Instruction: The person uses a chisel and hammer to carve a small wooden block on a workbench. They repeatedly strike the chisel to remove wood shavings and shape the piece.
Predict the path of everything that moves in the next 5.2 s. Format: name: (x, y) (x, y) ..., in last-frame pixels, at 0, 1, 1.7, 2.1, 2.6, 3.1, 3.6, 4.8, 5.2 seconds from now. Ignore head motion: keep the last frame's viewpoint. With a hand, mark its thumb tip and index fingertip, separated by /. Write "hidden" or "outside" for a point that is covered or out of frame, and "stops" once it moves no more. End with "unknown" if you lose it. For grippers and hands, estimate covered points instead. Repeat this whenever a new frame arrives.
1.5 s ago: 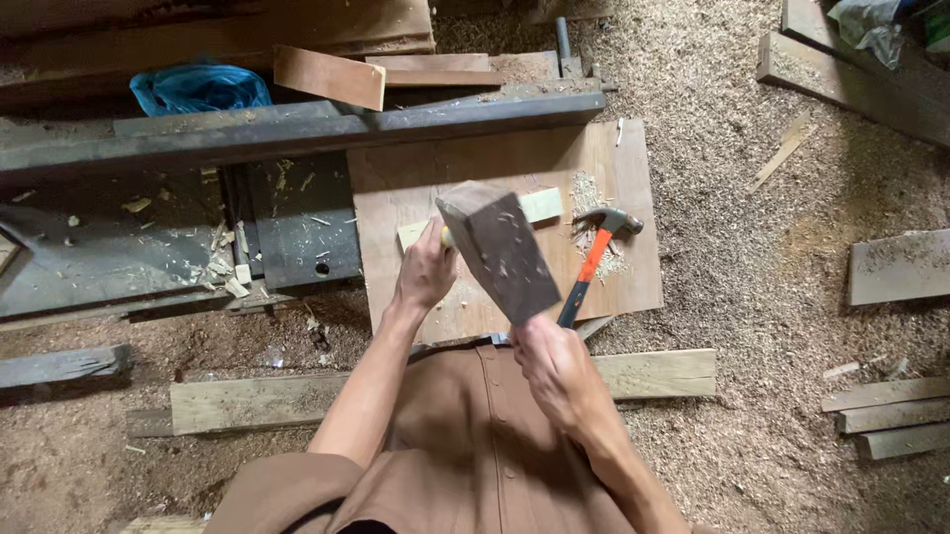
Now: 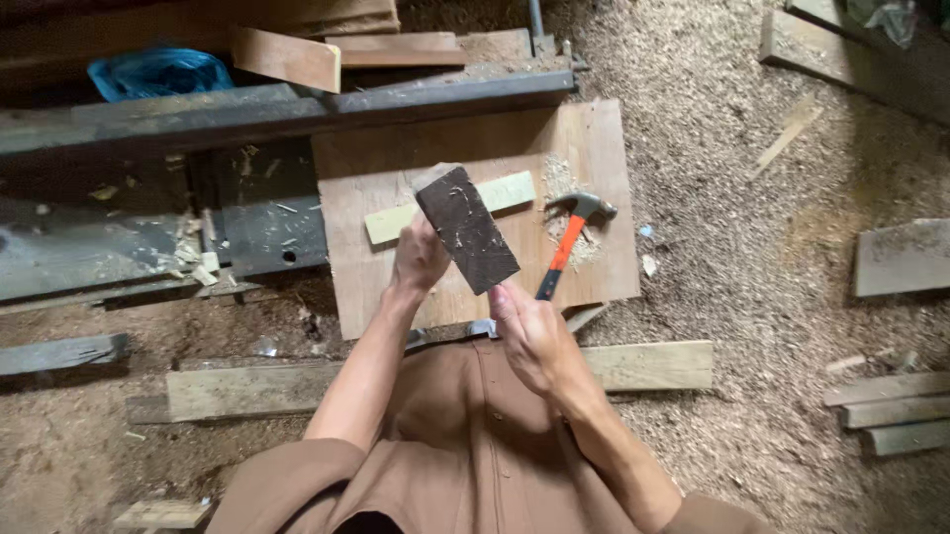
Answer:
wooden mallet with block head: (475, 246) (511, 216) (521, 187) (525, 178) stops
orange-handled claw hammer: (567, 242) (567, 242) (567, 242) (567, 242) (580, 247) (550, 204) (338, 258) (387, 295) (376, 293)
yellow-handled chisel: hidden (430, 221) (436, 219) (442, 223) (441, 225) (456, 216) (435, 216) (423, 207) (418, 203)
small pale wooden strip: (450, 208) (450, 208) (450, 208) (450, 208) (450, 208) (450, 208) (450, 208) (450, 208) (422, 204)
left hand: (457, 221)/(460, 207) (435, 222)/(431, 217) (441, 221)/(439, 217) (446, 228)/(437, 217) (446, 229)/(436, 219) (447, 223)/(446, 213) (447, 222)/(435, 208) (431, 219)/(428, 192) (420, 214)/(425, 205)
right hand: (501, 288)/(501, 315) (549, 257)/(536, 289) (524, 217)/(548, 227) (540, 214)/(571, 217) (571, 270)/(596, 272) (588, 234)/(580, 256) (464, 287)/(456, 325) (460, 306)/(462, 332) (455, 308)/(465, 336)

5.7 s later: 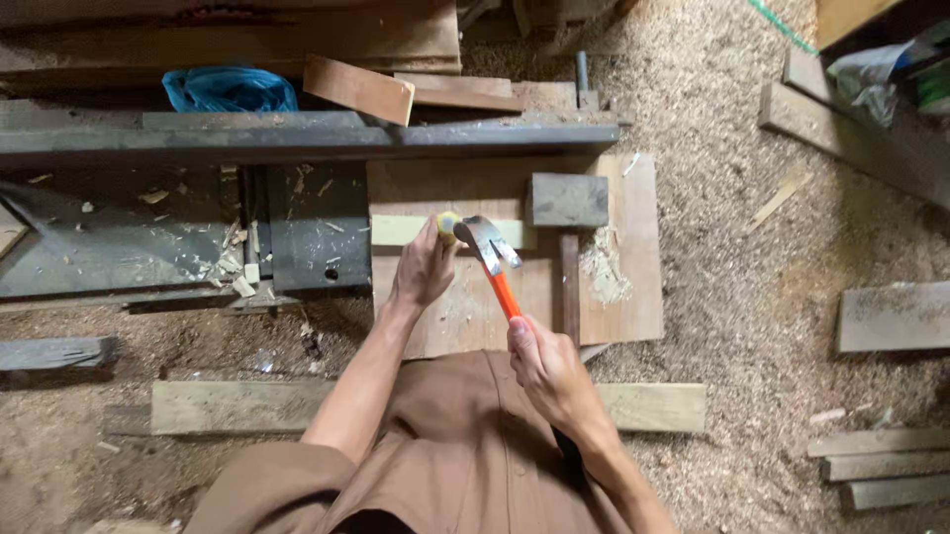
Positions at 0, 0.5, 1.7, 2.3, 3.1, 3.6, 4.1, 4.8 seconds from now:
orange-handled claw hammer: (503, 291) (513, 281) (527, 257) (529, 287) (518, 278) (518, 280) (533, 313) (514, 298)
yellow-handled chisel: (445, 227) (474, 246) (462, 247) (480, 243) (473, 230) stops
small pale wooden strip: (453, 233) (447, 263) (443, 246) stops
left hand: (455, 242)/(451, 231) (482, 249)/(478, 232) (472, 249)/(466, 235) (482, 244)/(482, 221) (480, 241)/(475, 226) (484, 241)/(473, 225) (484, 244)/(473, 219) (483, 243)/(475, 236)
right hand: (514, 323)/(514, 359) (525, 307)/(524, 346) (535, 278)/(534, 314) (538, 309)/(529, 344) (525, 313)/(515, 350) (526, 319)/(516, 358) (545, 359)/(519, 368) (525, 342)/(515, 375)

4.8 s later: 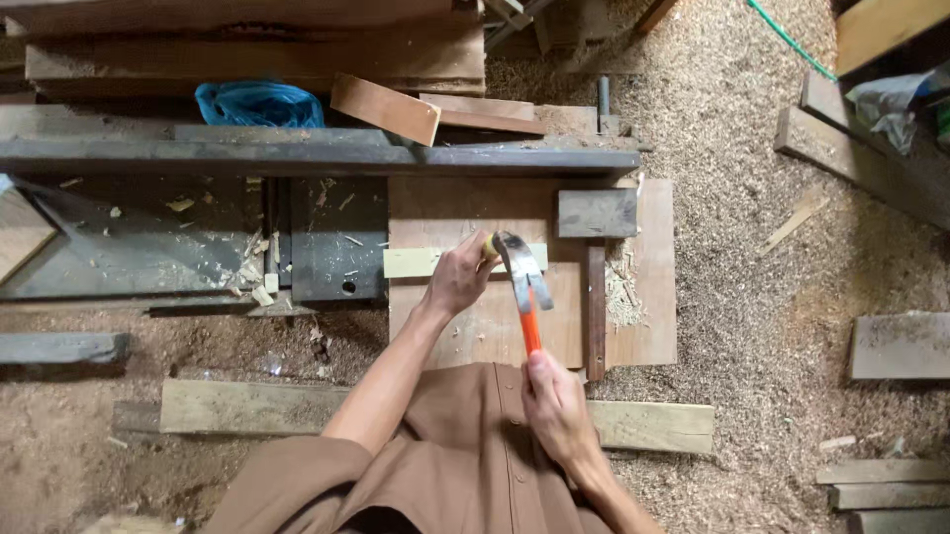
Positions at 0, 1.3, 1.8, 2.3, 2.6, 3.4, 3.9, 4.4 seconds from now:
orange-handled claw hammer: (530, 319) (553, 321) (552, 335) (539, 315) (551, 335) (548, 324) stops
left hand: (498, 258)/(490, 251) (502, 262)/(502, 247) (503, 263)/(505, 251) (501, 262)/(507, 241) (497, 265)/(502, 245) stops
right hand: (540, 365)/(529, 398) (561, 357)/(547, 394) (558, 367)/(539, 405) (555, 350)/(552, 392) (559, 359)/(551, 400) (562, 355)/(558, 399) (560, 349)/(557, 389) (568, 354)/(564, 393)

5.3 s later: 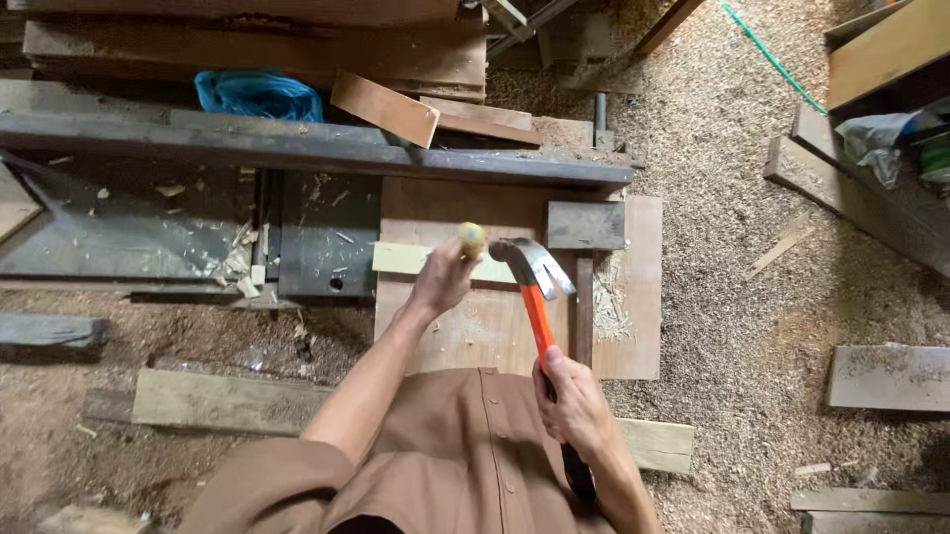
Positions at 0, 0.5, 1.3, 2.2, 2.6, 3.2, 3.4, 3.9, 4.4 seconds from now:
orange-handled claw hammer: (539, 320) (556, 326) (544, 322) (498, 318) (485, 314) (529, 337) (494, 317) (523, 323) (527, 333)
yellow-handled chisel: (469, 242) (411, 261) (451, 252) (469, 265) (477, 271) (459, 254) stops
left hand: (479, 259)/(477, 247) (432, 265)/(427, 258) (458, 262)/(458, 241) (484, 268)/(487, 267) (491, 281)/(484, 280) (474, 260)/(476, 262) (475, 263)/(483, 263) (481, 260)/(481, 259) (476, 259)/(481, 252)
right hand: (554, 351)/(549, 397) (571, 354)/(556, 397) (561, 358)/(541, 383) (516, 353)/(517, 385) (501, 346)/(509, 375) (530, 355)/(520, 388) (514, 352)/(512, 382) (532, 354)/(519, 386) (532, 352)/(522, 321)

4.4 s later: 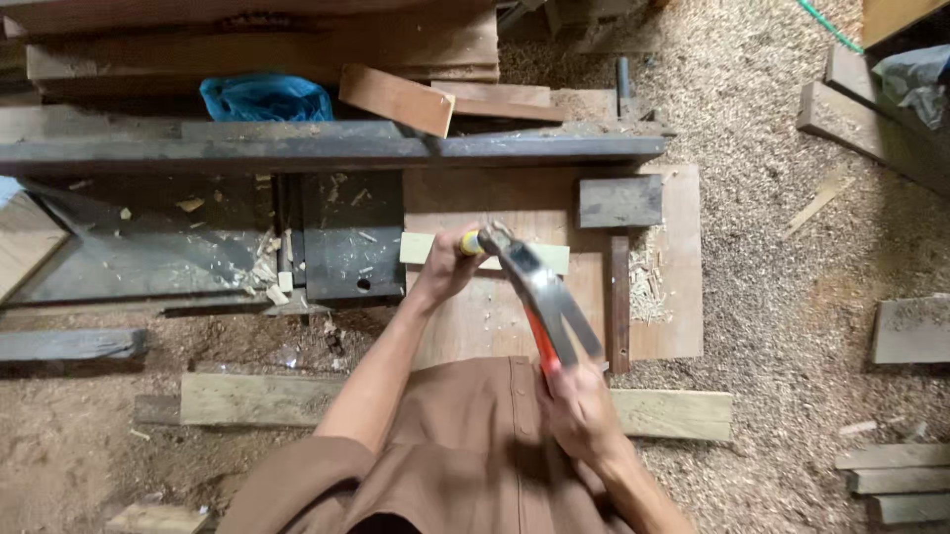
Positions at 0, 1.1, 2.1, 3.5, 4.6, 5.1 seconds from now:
orange-handled claw hammer: (543, 329) (537, 321) (563, 328) (553, 332) (558, 349) (596, 348)
yellow-handled chisel: (468, 243) (459, 239) (475, 241) (482, 247) (485, 250) (496, 249)
left hand: (486, 251)/(490, 244) (479, 250)/(478, 245) (504, 248)/(491, 259) (503, 261)/(504, 258) (513, 260)/(513, 257) (511, 258)/(506, 255)
right hand: (550, 350)/(537, 317) (558, 361)/(542, 389) (583, 373)/(564, 409) (545, 353)/(542, 378) (567, 385)/(550, 352) (596, 367)/(564, 398)

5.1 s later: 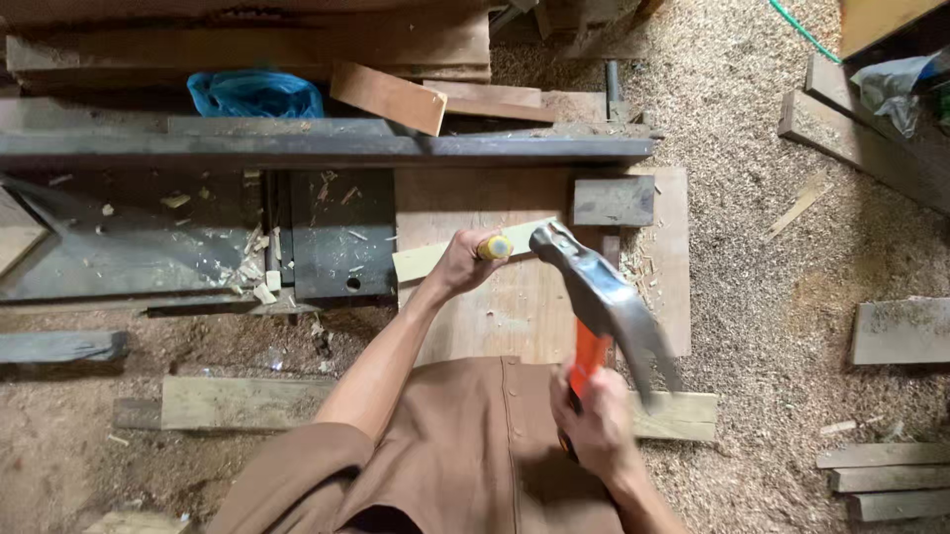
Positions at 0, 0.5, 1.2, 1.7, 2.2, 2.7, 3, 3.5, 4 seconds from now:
orange-handled claw hammer: (591, 341) (540, 310) (564, 327) (522, 314) (554, 314) (562, 332) (540, 325) (575, 328) (545, 308)
yellow-handled chisel: (490, 248) (478, 250) (476, 249) (469, 246) (434, 214) (490, 249) (476, 246) (495, 246) (487, 243)
left hand: (505, 257)/(500, 254) (502, 253)/(495, 253) (496, 254)/(490, 256) (493, 250)/(492, 259) (463, 210)/(458, 228) (508, 254)/(511, 253) (502, 253)/(511, 249) (510, 253)/(507, 252) (510, 250)/(515, 240)
right hand: (591, 360)/(560, 392) (550, 335)/(550, 373) (566, 350)/(558, 394) (540, 348)/(539, 383) (574, 338)/(554, 383) (565, 361)/(549, 400) (561, 370)/(549, 406) (582, 360)/(561, 399) (562, 345)/(549, 386)

